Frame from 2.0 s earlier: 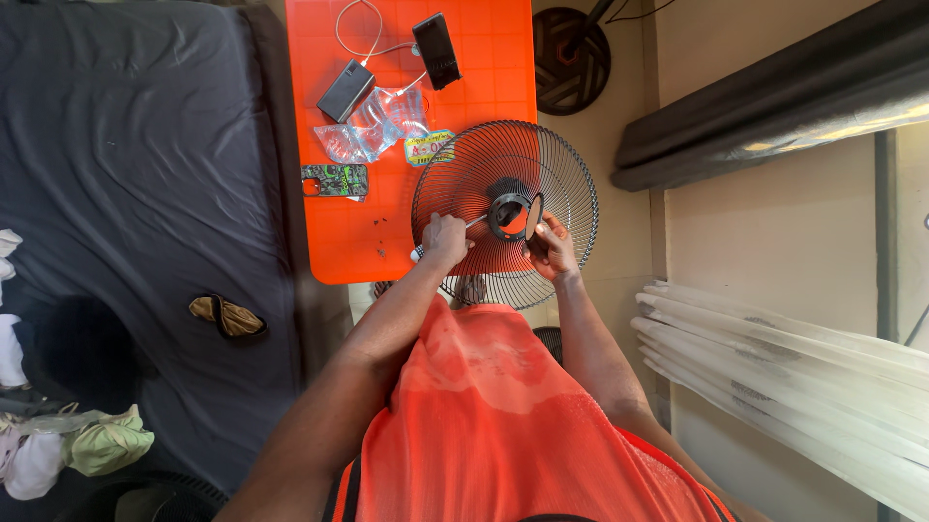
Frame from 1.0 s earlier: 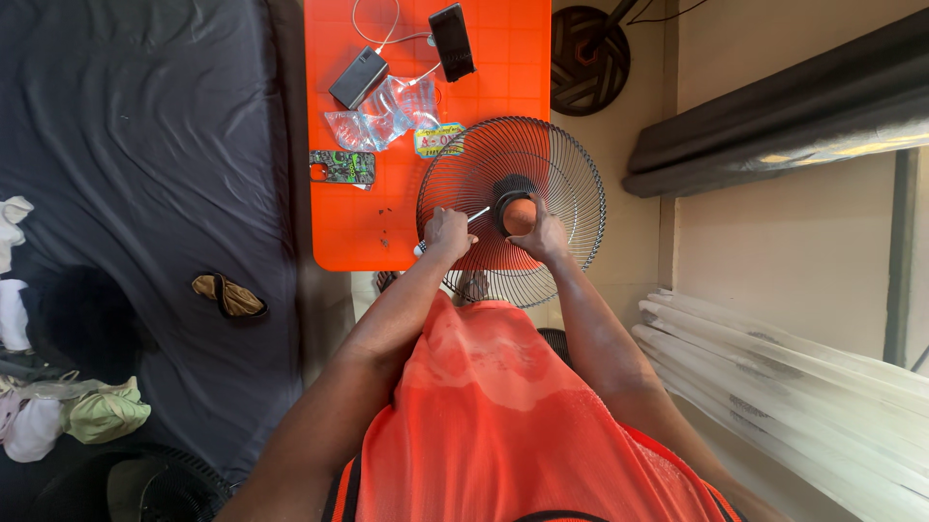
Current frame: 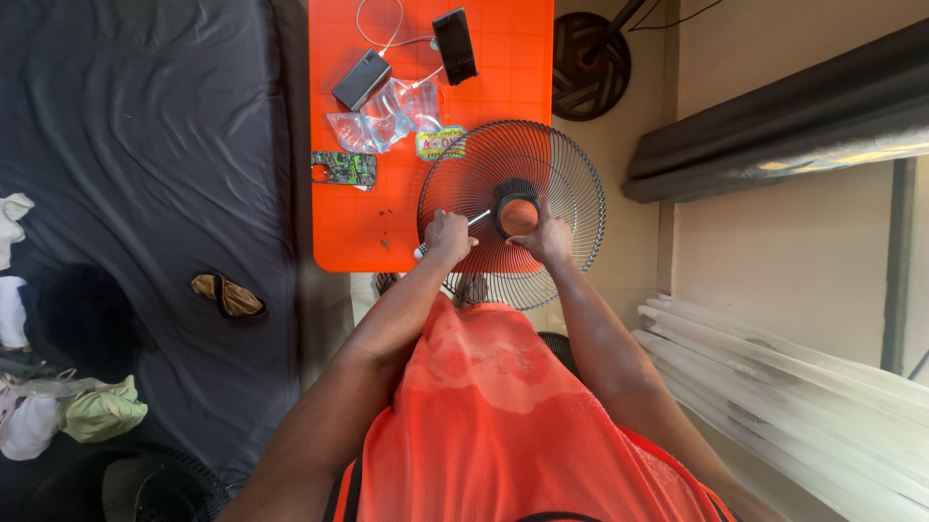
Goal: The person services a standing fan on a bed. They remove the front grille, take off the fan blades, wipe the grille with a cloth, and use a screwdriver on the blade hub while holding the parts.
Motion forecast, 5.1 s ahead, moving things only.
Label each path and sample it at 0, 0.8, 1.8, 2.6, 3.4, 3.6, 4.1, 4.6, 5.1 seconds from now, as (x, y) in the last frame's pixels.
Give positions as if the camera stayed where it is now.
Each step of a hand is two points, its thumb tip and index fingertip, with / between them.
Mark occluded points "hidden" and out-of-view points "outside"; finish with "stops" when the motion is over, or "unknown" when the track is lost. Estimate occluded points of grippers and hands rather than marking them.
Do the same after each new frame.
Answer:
black wire fan grille: (512, 215) (506, 212) (505, 207) (504, 209) (509, 208) (509, 209) (512, 182) (521, 194) (500, 199)
round copper-faced grille cap: (518, 218) (510, 217) (505, 209) (505, 208) (500, 202) (494, 198) (468, 180) (509, 209) (494, 203)
red and white screwdriver: (451, 233) (446, 230) (437, 216) (478, 222) (431, 201) (406, 207) (383, 203) (361, 196) (376, 233)
left hand: (477, 243)/(459, 233) (470, 241)/(452, 230) (474, 230)/(444, 217) (497, 233)/(510, 208) (444, 189)/(437, 175) (421, 192)/(410, 186) (398, 177)/(392, 181) (372, 163)/(373, 165) (392, 205)/(390, 208)
right hand: (507, 244)/(544, 194) (503, 234)/(543, 204) (564, 243)/(562, 256) (557, 244)/(560, 264) (582, 236)/(578, 249) (584, 239)/(580, 247) (566, 219)/(572, 212) (508, 269)/(528, 265) (451, 274)/(453, 271)

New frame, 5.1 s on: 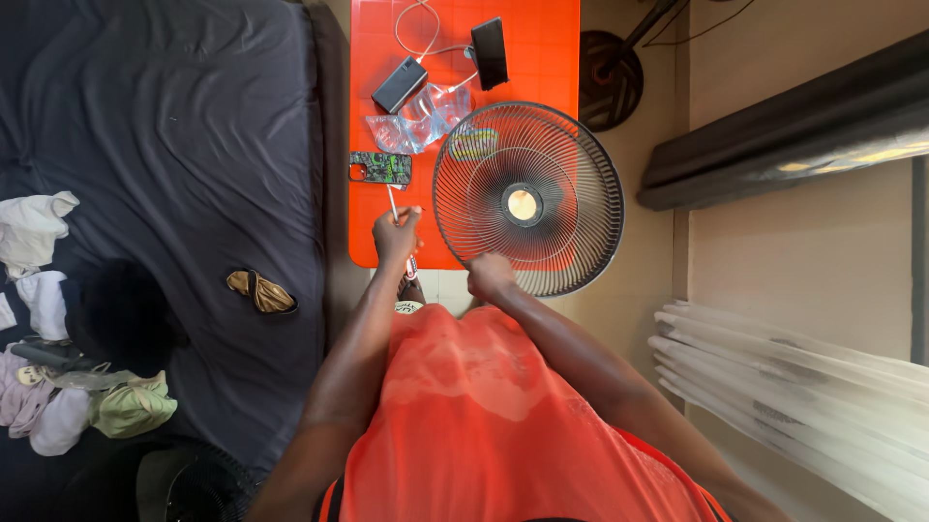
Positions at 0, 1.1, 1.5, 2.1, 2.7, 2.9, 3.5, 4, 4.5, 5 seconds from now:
red and white screwdriver: (402, 235) (456, 246) (482, 248) (481, 259) (462, 243) (482, 260) stops
left hand: (418, 208)/(415, 212) (478, 237)/(475, 237) (504, 248)/(501, 239) (502, 258)/(496, 253) (476, 251)/(476, 245) (492, 265)/(494, 261) (492, 266)/(493, 268) (488, 272)/(494, 270) (494, 272)/(493, 270) (504, 266)/(497, 263)
right hand: (472, 277)/(474, 274) (514, 260)/(505, 244) (523, 243)/(513, 242) (512, 251)/(495, 250) (555, 248)/(546, 252) (551, 253)/(542, 253) (564, 270)/(552, 263) (569, 265)/(558, 261) (574, 264)/(563, 259) (579, 263)/(568, 258)

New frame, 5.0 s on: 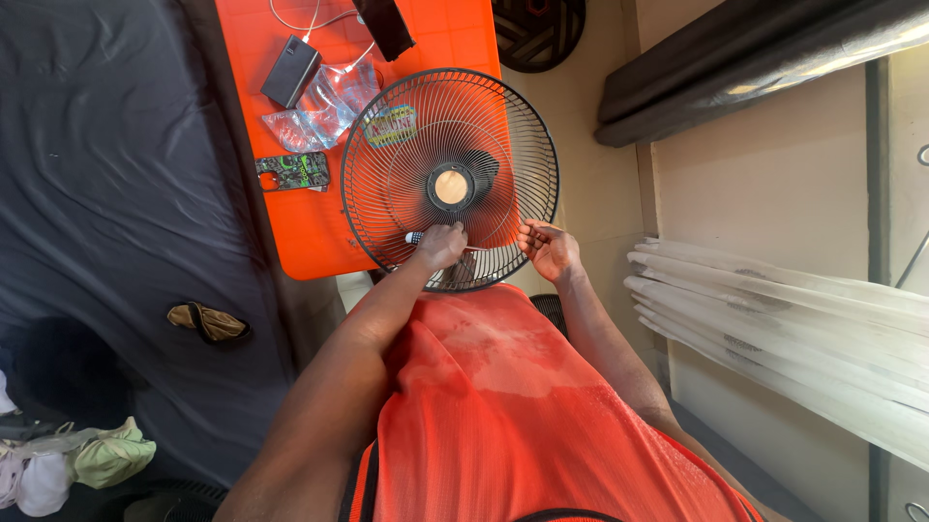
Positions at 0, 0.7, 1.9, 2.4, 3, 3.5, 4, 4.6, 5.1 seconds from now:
red and white screwdriver: (443, 242) (440, 242) (445, 231) (443, 229) (447, 223) (446, 233) (448, 231) (425, 246) (422, 254)
left hand: (465, 239)/(458, 237) (460, 239)/(456, 239) (457, 238)/(450, 234) (454, 210)/(464, 209) (461, 192)/(467, 202) (463, 210)/(466, 214) (466, 208)/(469, 207) (439, 220)/(444, 220) (437, 234)/(442, 233)
right hand: (539, 223)/(528, 220) (535, 224)/(522, 221) (534, 230)/(523, 227) (493, 219)/(478, 213) (477, 201)/(467, 198) (467, 221)/(466, 206) (475, 216)/(474, 210) (481, 193)/(481, 188) (479, 177)/(479, 169)

